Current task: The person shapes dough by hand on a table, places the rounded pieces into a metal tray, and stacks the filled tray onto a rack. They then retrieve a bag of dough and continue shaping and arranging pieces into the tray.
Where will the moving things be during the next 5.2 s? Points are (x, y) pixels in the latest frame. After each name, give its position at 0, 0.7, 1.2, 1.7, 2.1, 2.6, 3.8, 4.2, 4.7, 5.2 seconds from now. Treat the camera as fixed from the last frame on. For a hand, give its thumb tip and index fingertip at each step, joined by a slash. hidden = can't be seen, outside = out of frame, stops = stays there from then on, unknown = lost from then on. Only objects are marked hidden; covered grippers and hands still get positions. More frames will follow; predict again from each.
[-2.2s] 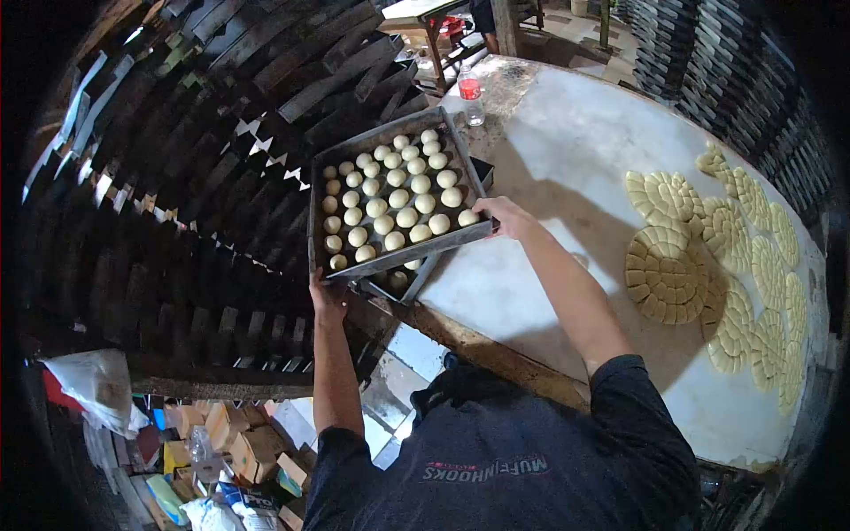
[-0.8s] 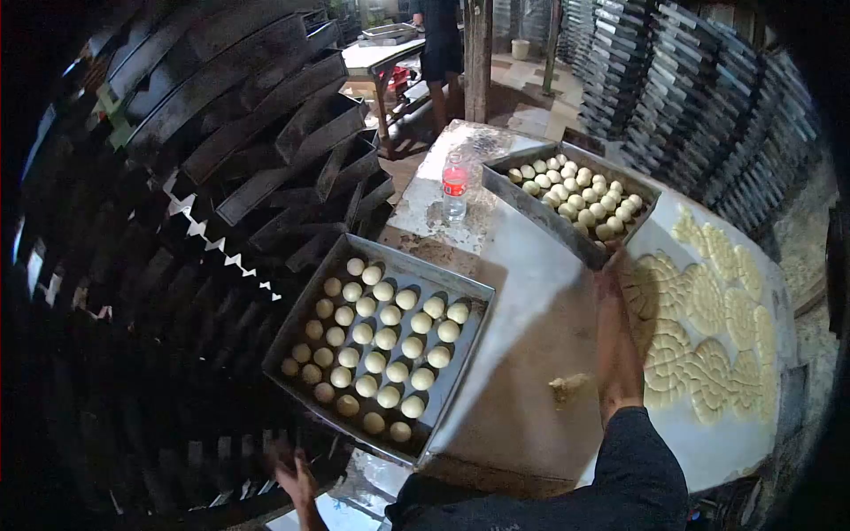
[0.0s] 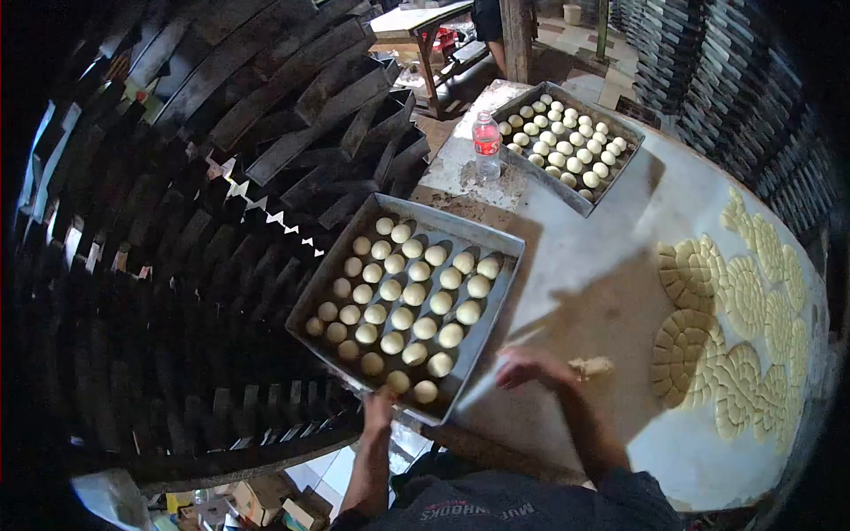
metal tray filled with dough balls: (405, 305) (603, 232) (589, 166) (577, 124) stops
metal tray with round stains: hidden hidden hidden hidden hidden hidden hidden (311, 317) (442, 345) (436, 330)
left hand: (385, 389)/(392, 394) (451, 433)/(428, 385) unknown
right hand: (511, 349)/(504, 358) (676, 359)/(666, 334) unknown

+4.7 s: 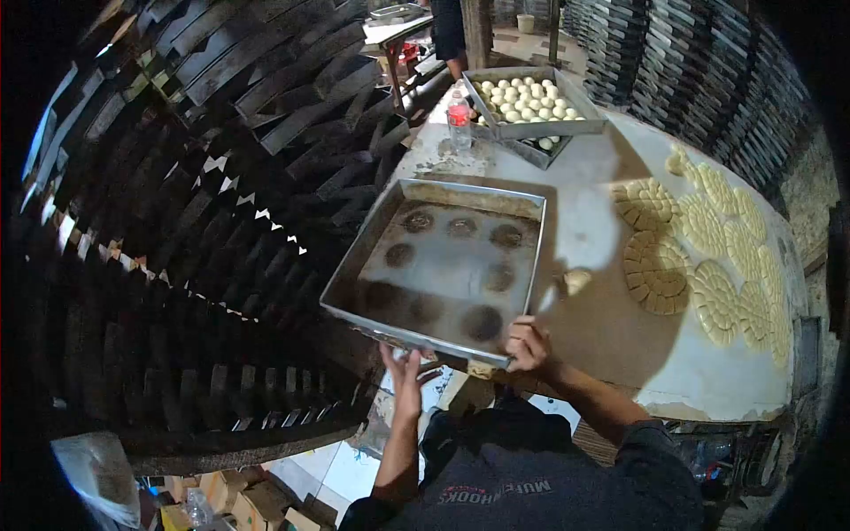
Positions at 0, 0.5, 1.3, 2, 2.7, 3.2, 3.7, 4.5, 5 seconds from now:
metal tray with round stains: (441, 269) (432, 267) (431, 249) stops
small dough piece: hidden hidden hidden (595, 212) (561, 339) (536, 311) (528, 314) (532, 344) (524, 325)
small dough piece: hidden hidden hidden (609, 206) (599, 345) (646, 344) (627, 322) (609, 337) (559, 325)
left hand: (414, 356)/(382, 345) (433, 346)/(383, 337) (626, 216)/(624, 206) (598, 209)/(590, 208) (564, 339)/(562, 322) (561, 328)/(559, 319) (543, 324)/(542, 315) (545, 344)/(552, 333) (540, 326)/(540, 318)
right hand: (506, 346)/(514, 342) (512, 363)/(518, 341) (666, 344)/(670, 343) (671, 331)/(673, 332) (595, 350)/(603, 343) (624, 352)/(631, 345) (614, 331)/(617, 322) (594, 334)/(595, 329) (551, 313)/(552, 311)

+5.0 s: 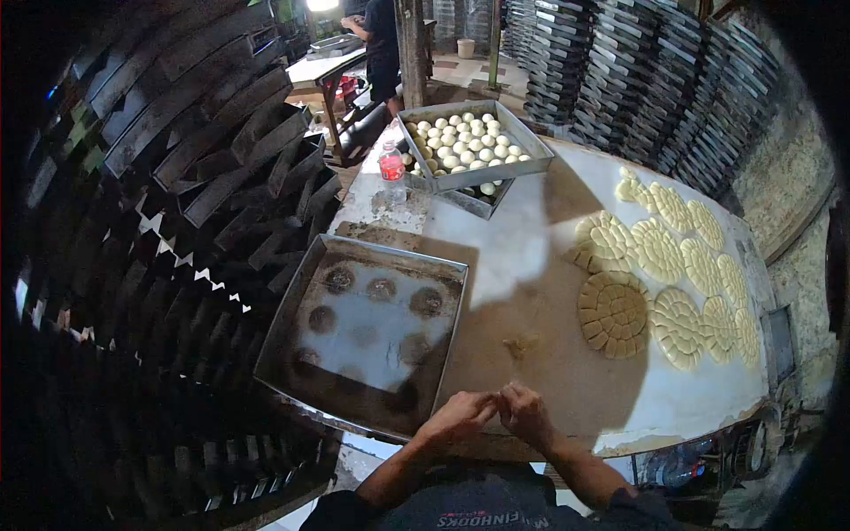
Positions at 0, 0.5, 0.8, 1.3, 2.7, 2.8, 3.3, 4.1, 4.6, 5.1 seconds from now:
small dough piece: (475, 409) (473, 430) (485, 366) (488, 372) hidden hidden hidden (398, 412) stops
small dough piece: (513, 402) (548, 393) (571, 384) (570, 371) hidden hidden hidden (413, 387) stops
small dough piece: hidden hidden hidden hidden (567, 251) (560, 252) (564, 293) (491, 402) (526, 395) (527, 398)
small dough piece: hidden hidden hidden hidden (563, 260) (563, 260) (571, 279) (599, 404) (561, 401) (560, 404)
left hand: (492, 408)/(492, 399) (495, 426)/(493, 414) (507, 374)/(505, 365) (509, 369)/(507, 364) (575, 256)/(566, 249) (562, 252)/(556, 243) (574, 280)/(568, 285) (496, 404)/(490, 401) (544, 404)/(540, 393) (541, 398)/(539, 393)
right hand: (503, 392)/(504, 387) (552, 394)/(556, 376) (572, 392)/(576, 381) (568, 368)/(571, 360) (606, 407)/(611, 406) (608, 406)/(614, 404) (611, 401)/(616, 400) (610, 404)/(609, 401) (559, 407)/(565, 397) (563, 406)/(564, 394)

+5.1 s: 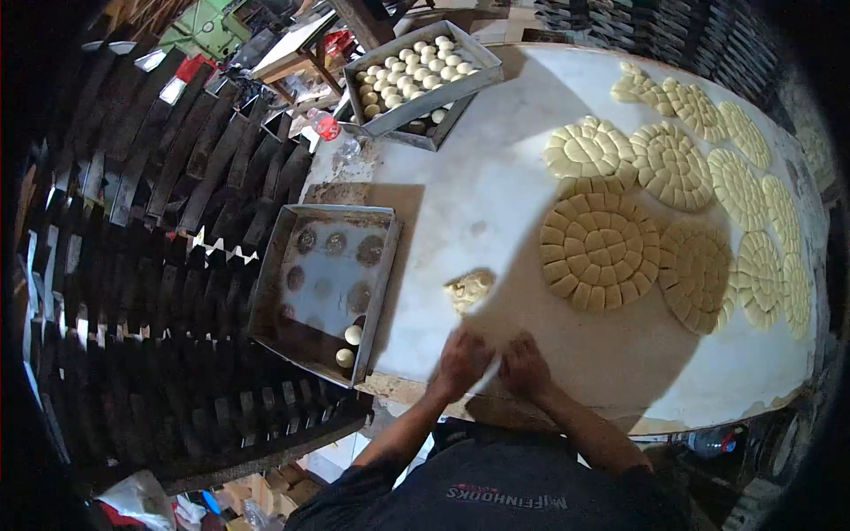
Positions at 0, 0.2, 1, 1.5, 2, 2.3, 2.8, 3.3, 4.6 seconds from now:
small dough piece: (466, 350) (409, 348) (323, 347) stops
small dough piece: (521, 358) (563, 338) (342, 335) (337, 326) stops
small dough piece: hidden hidden hidden hidden hidden (567, 181) (528, 201) (461, 365) (465, 347)
small dough piece: hidden hidden hidden hidden hidden hidden (544, 189) (509, 363) (520, 347)
left hand: (480, 353)/(477, 347) (434, 346)/(433, 341) (325, 349)/(310, 326) (341, 305)/(330, 287) (540, 227)/(535, 214) (579, 180)/(564, 180) (535, 194)/(541, 192) (470, 365)/(470, 352) (476, 349)/(474, 343)
right hand: (509, 365)/(514, 350) (537, 348)/(540, 335) (319, 344)/(318, 327) (460, 370)/(465, 355) (497, 339)/(494, 317) (552, 374)/(557, 362) (554, 352)/(562, 347) (483, 372)/(493, 361) (510, 351)/(515, 340)

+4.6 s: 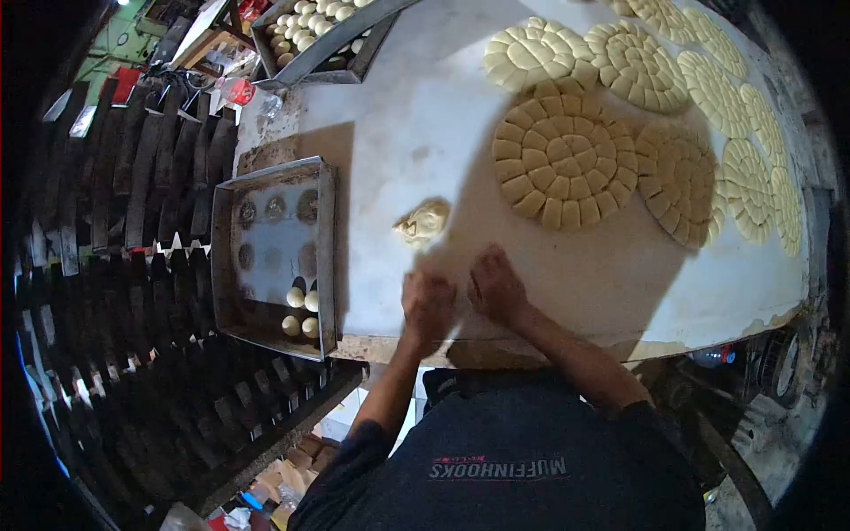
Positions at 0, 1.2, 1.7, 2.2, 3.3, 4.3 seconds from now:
small dough piece: (429, 292) (374, 261) (388, 325) (379, 296) (257, 330) hidden
small dough piece: (493, 277) (445, 251) (555, 305) (540, 266) (270, 303) (270, 303)
left hand: (442, 291)/(437, 286) (382, 262)/(385, 248) (410, 321)/(407, 312) (409, 293)/(401, 284) (266, 325)/(257, 311) (518, 81)/(500, 76)
right hand: (481, 287)/(483, 274) (406, 250)/(413, 241) (530, 313)/(532, 301) (516, 284)/(515, 271) (331, 297)/(338, 285) (565, 297)/(573, 295)

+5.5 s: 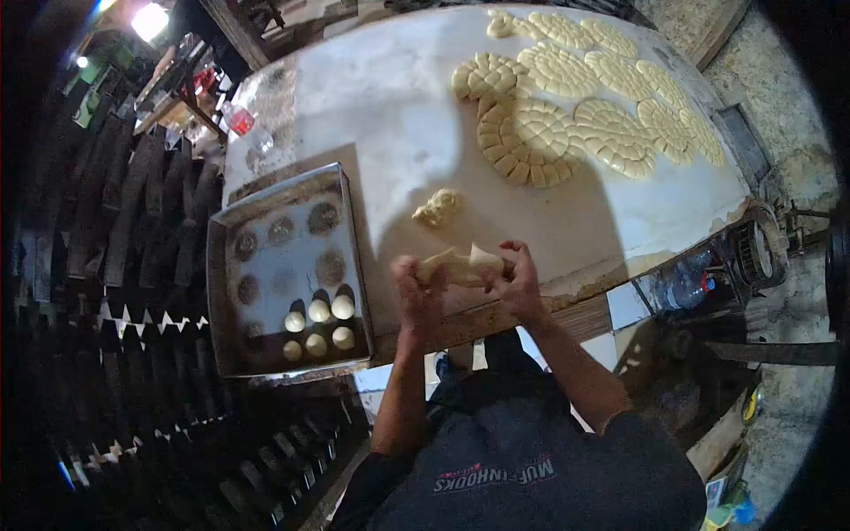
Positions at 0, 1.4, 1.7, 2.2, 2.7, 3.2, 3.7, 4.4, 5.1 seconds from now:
small dough piece: (433, 269) (394, 268) (443, 303) (266, 360) hidden hidden hidden (272, 356) (272, 356)
small dough piece: (486, 264) (520, 218) (517, 250) (272, 327) stops
small dough piece: hidden hidden hidden hidden hidden (447, 96) (420, 158) (426, 315) (450, 242)
small dough piece: hidden hidden hidden hidden hidden (458, 101) (430, 157) (561, 262) (509, 217)
left hand: (440, 269)/(421, 264) (416, 262)/(412, 259) (448, 296)/(449, 277) (275, 354)/(266, 348) (434, 162)/(423, 141) (453, 83)/(449, 86) (432, 150)/(427, 156) (433, 303)/(425, 298) (467, 242)/(460, 235)
right hand: (488, 266)/(497, 247) (507, 221)/(507, 214) (499, 244)/(498, 239) (267, 337)/(254, 325) (512, 233)/(514, 228) (577, 230)/(583, 226) (573, 231)/(576, 228) (547, 262)/(556, 251) (500, 231)/(499, 218)

